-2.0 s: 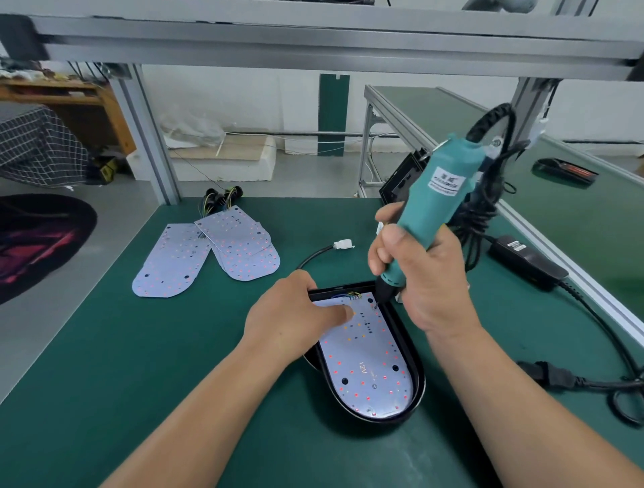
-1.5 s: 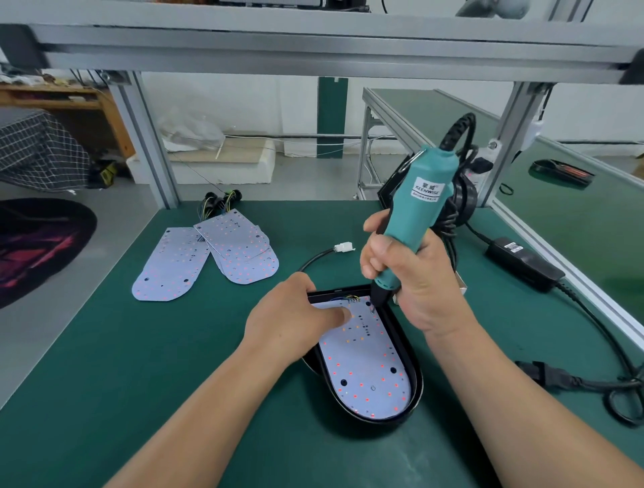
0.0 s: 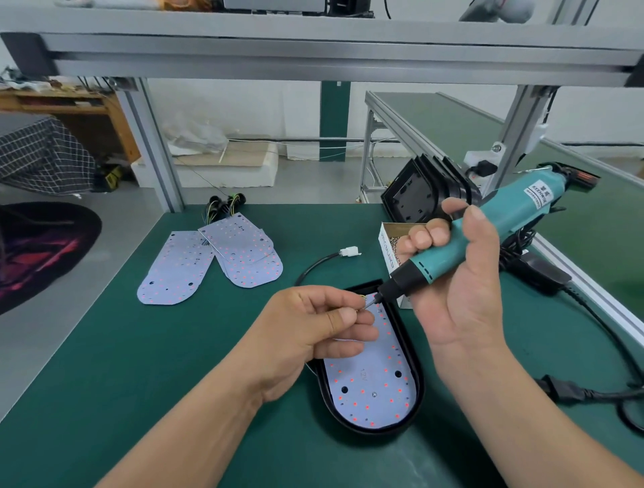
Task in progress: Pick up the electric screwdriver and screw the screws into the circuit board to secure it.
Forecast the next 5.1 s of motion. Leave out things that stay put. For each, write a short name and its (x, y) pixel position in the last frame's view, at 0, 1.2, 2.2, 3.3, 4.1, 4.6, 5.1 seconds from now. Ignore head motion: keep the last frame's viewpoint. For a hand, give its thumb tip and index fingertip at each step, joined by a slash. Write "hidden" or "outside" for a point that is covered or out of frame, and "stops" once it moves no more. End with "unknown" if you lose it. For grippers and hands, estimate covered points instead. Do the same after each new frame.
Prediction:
teal electric screwdriver: (473, 229) (467, 234) (465, 241) (439, 237) (398, 232) (387, 226) hidden
small silver screw: hidden (361, 316) (357, 308) (348, 313) (339, 318) (335, 320) hidden
left hand: (352, 314)/(359, 308) (355, 323)/(356, 312) (310, 301)/(305, 290) (346, 342)/(344, 301) stops
right hand: (458, 207)/(442, 208) (443, 212)/(431, 215) (458, 213)/(436, 220) (414, 214)/(415, 223) (379, 225)/(377, 220) (352, 237)/(351, 232) (411, 197)/(397, 199)

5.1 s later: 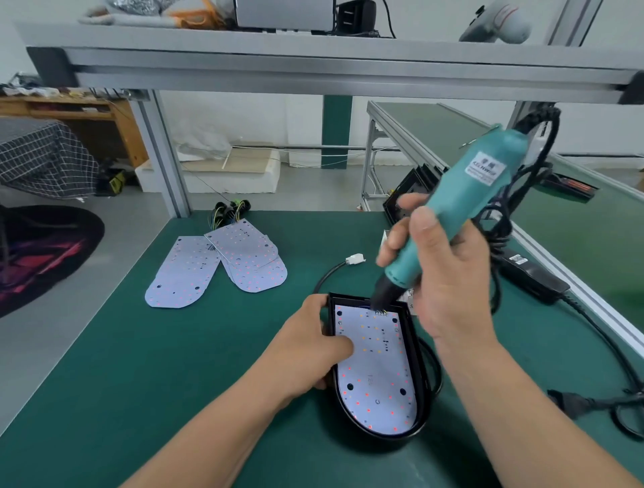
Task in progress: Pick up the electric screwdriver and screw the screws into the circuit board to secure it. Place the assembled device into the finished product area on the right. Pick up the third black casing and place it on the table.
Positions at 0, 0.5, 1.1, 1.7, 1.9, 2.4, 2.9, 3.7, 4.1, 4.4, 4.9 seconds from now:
teal electric screwdriver: (450, 209) (510, 311) (494, 320) stops
black casing with fitted circuit board: (375, 364) (359, 349) (346, 340) (327, 337) (317, 322) (319, 307) (460, 296) outside hidden hidden hidden
left hand: (345, 347)/(346, 308) (327, 328)/(339, 291) (315, 314)/(328, 305) (296, 313)/(311, 307) (281, 302)/(292, 297) (280, 293)/(291, 285) (293, 270)/(311, 274) (320, 281)/(355, 297) (297, 281)/(309, 290) (304, 279)/(323, 285) (301, 283)/(320, 283)
right hand: (414, 207)/(401, 208) (486, 295)/(493, 293) (484, 282)/(500, 259) (347, 271)/(338, 262) (369, 264)/(366, 267) (341, 288)/(338, 287) (499, 283)/(480, 272) outside unknown

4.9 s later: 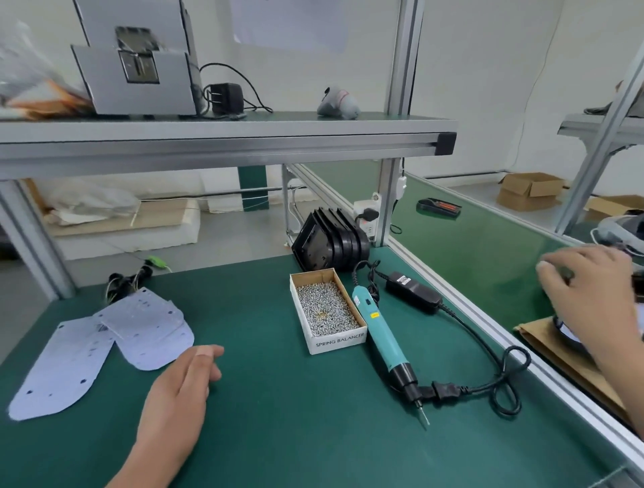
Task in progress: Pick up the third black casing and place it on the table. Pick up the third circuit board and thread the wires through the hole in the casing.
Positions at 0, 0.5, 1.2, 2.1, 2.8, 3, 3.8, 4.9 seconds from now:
empty black casing: (314, 244) (313, 243) (309, 243) (244, 373) (250, 391) (238, 372) (228, 362) (236, 410)
white LED circuit board with cable: (144, 324) (144, 324) (144, 324) (144, 324) (144, 324) (150, 328) (141, 311) (155, 340)
left hand: (195, 352)/(221, 345) (195, 353)/(219, 348) (195, 353)/(219, 352) (193, 345)/(201, 343) (212, 355)/(209, 340) (200, 353)/(202, 339) (193, 351)/(199, 339) (121, 323)/(137, 337)
right hand: (548, 261)/(544, 267) (336, 252)/(331, 251) (336, 255)/(333, 257) (268, 424)/(283, 417) (194, 275)/(199, 285) (150, 271)/(152, 277) (159, 244)/(156, 248) (242, 305)/(233, 303)

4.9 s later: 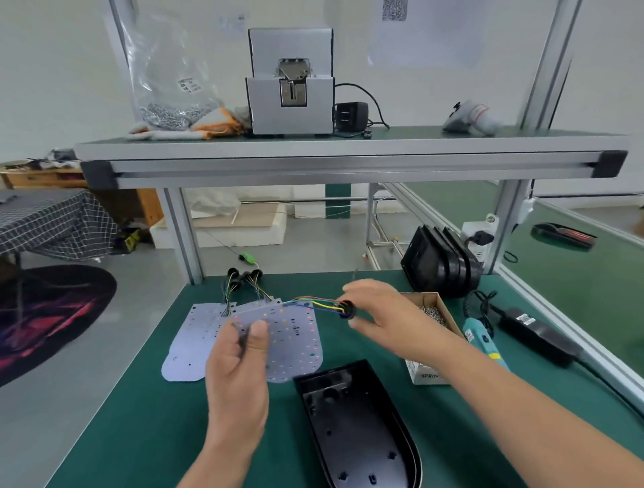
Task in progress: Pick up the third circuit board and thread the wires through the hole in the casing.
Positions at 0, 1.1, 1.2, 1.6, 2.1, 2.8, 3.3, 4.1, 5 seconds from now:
empty black casing: (357, 431) (357, 431) (357, 431) (357, 431) (357, 431) (357, 431) (380, 429) (395, 438) (395, 438)
white LED circuit board with cable: (280, 340) (293, 359) (294, 371) (321, 404) (317, 418) (301, 382) (291, 384) (314, 388) (334, 391)
left hand: (258, 321)/(269, 336) (264, 324)/(281, 316) (272, 327)/(290, 326) (322, 344)/(343, 346) (315, 354)/(351, 345) (290, 326)/(311, 329) (284, 327)/(305, 334) (296, 342)/(310, 350) (310, 348)/(327, 353)
right hand: (352, 319)/(344, 316) (357, 339)/(357, 345) (383, 319)/(376, 319) (371, 322)/(352, 324) (338, 338)/(327, 337) (399, 343)/(402, 366) (381, 370)/(373, 338) (364, 360)/(371, 357) (361, 381)/(364, 373)

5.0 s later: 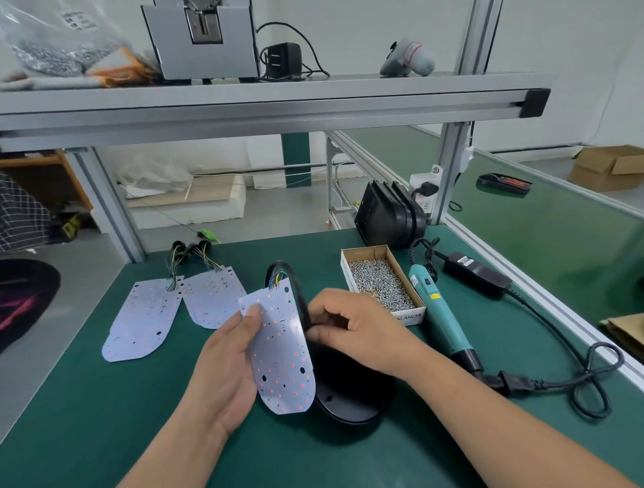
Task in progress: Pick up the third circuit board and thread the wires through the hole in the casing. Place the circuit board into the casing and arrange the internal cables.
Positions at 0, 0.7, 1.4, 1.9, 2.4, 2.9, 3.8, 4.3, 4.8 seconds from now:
empty black casing: (350, 380) (339, 365) (348, 372) (355, 368) (353, 355) (349, 360) (313, 359) (318, 367) (290, 356)
white LED circuit board with cable: (280, 346) (273, 339) (286, 341) (288, 342) (292, 340) (297, 351) (277, 334) (279, 341) (258, 330)
left hand: (256, 309)/(276, 313) (246, 304)/(274, 302) (256, 306)/(279, 296) (258, 304)/(283, 296) (264, 303)/(287, 298) (269, 306)/(270, 281) (239, 296)/(238, 269) (248, 297)/(249, 270) (233, 293)/(238, 268)
right hand: (308, 334)/(311, 326) (310, 322)/(314, 315) (303, 328)/(305, 318) (310, 304)/(299, 292) (324, 284)/(321, 277) (319, 296)/(324, 280) (323, 318)/(323, 320) (371, 257)/(370, 262) (320, 322)/(328, 308)

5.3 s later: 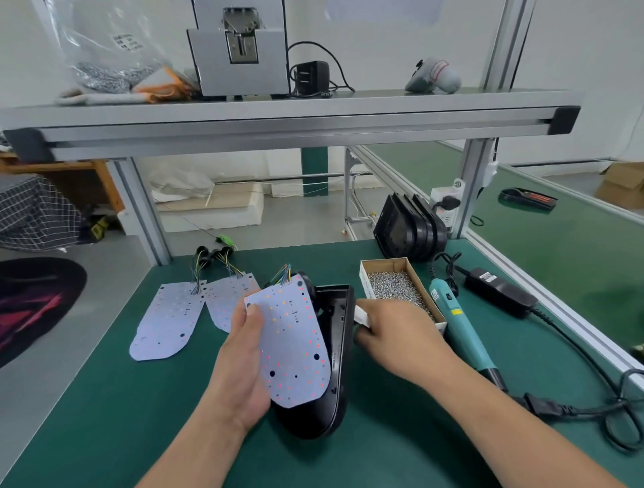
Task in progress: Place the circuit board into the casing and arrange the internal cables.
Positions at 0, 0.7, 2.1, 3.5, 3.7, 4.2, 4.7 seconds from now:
empty black casing: (330, 362) (357, 346) (325, 341) (364, 336) (364, 332) (358, 322) (305, 294)
white LED circuit board with cable: (290, 342) (311, 374) (285, 374) (328, 374) (326, 390) (323, 382) (273, 354)
left hand: (255, 302)/(274, 291) (283, 321)/(297, 317) (264, 313)/(276, 310) (299, 321)/(304, 324) (306, 328)/(318, 332) (304, 328)/(313, 327) (244, 305)/(263, 298)
right hand: (359, 327)/(367, 325) (356, 318)/(352, 324) (413, 300)/(382, 286) (391, 283)/(376, 275) (386, 285)/(374, 273) (378, 285)/(367, 277) (424, 280)/(403, 274)

